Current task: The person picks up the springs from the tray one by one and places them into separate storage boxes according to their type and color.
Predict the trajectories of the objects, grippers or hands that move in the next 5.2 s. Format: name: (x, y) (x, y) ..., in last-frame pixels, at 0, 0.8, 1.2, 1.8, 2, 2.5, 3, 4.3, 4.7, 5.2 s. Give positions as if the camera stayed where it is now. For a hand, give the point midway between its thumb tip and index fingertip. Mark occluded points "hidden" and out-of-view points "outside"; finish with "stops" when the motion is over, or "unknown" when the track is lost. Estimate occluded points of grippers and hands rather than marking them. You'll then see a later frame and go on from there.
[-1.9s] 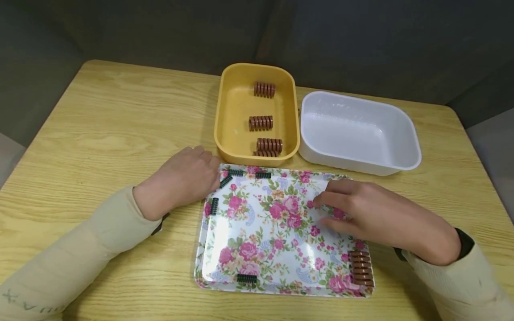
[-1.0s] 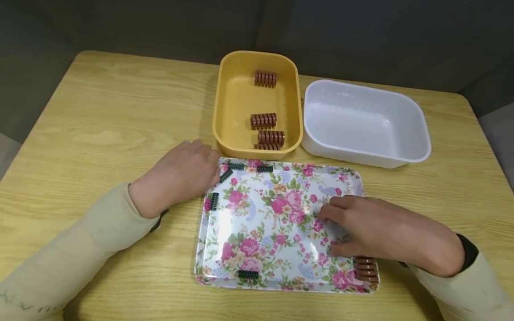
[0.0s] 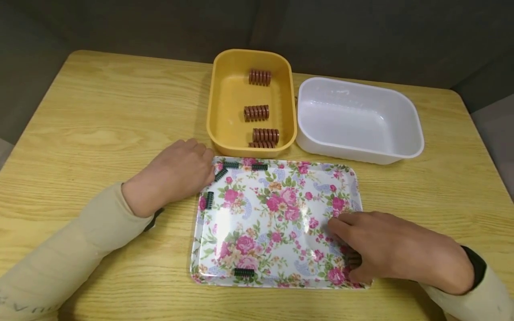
large brown coil spring: (352, 259) (331, 236) (328, 231) (323, 225) (323, 224) (322, 226) (319, 226) (319, 222) (316, 214) (308, 190)
right hand: (344, 257) (328, 238) (325, 232) (321, 227) (323, 228) (322, 230) (318, 228) (318, 223) (317, 215) (312, 195)

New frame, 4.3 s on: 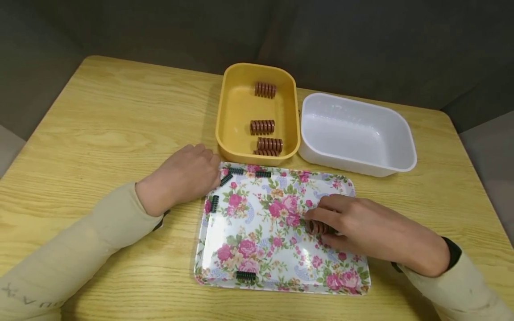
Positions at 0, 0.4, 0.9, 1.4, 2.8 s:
large brown coil spring: (320, 226) (319, 219) (315, 197) (310, 178) (282, 137)
right hand: (317, 228) (316, 221) (313, 201) (308, 184) (279, 141)

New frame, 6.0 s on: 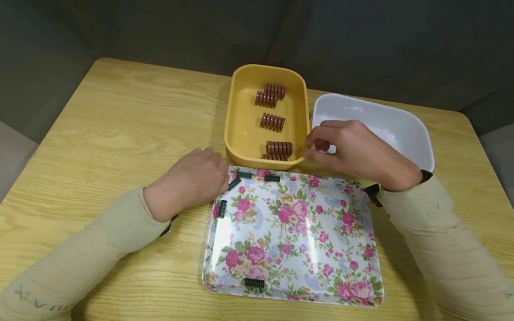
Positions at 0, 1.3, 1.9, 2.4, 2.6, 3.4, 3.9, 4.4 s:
right hand: (314, 155) (311, 159) (308, 163) (300, 175) (298, 180) (279, 211) (269, 226) (266, 244)

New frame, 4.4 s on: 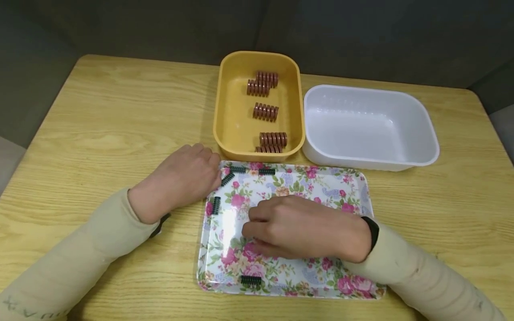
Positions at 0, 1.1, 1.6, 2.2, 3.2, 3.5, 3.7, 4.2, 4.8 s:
small dark green coil spring: (251, 280) (251, 280) (251, 280) (251, 283) (251, 273) (250, 272) (250, 272) (250, 267) (251, 259)
right hand: (261, 242) (265, 266) (259, 271) (258, 277) (264, 269) (262, 267) (262, 266) (258, 263) (258, 259)

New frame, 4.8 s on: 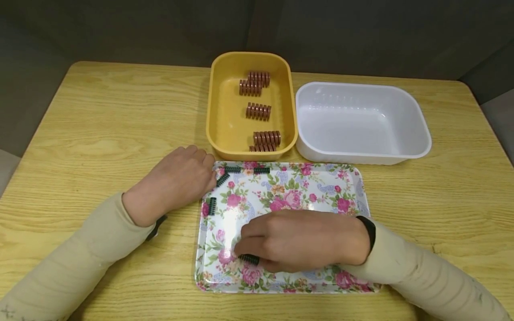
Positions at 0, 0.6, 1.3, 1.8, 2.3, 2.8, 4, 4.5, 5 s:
small dark green coil spring: (249, 259) (253, 232) (263, 200) (276, 176) (287, 155) (296, 138) (307, 121) (314, 115) (321, 112)
right hand: (255, 258) (260, 232) (274, 200) (287, 176) (299, 156) (305, 140) (314, 125) (320, 119) (327, 117)

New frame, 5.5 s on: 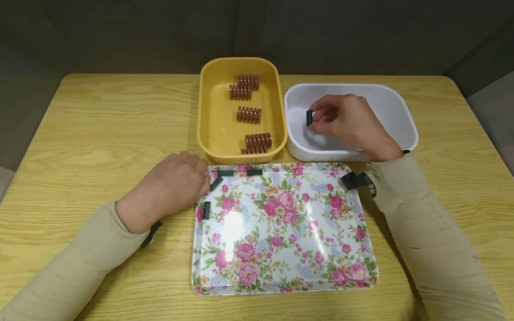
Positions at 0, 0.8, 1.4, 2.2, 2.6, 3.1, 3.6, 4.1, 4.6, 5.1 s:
small dark green coil spring: (310, 118) (308, 136) (305, 139) stops
right hand: (317, 122) (313, 140) (311, 141) (305, 135) (299, 138) (284, 151) (271, 168) (261, 178) (255, 176) (252, 177)

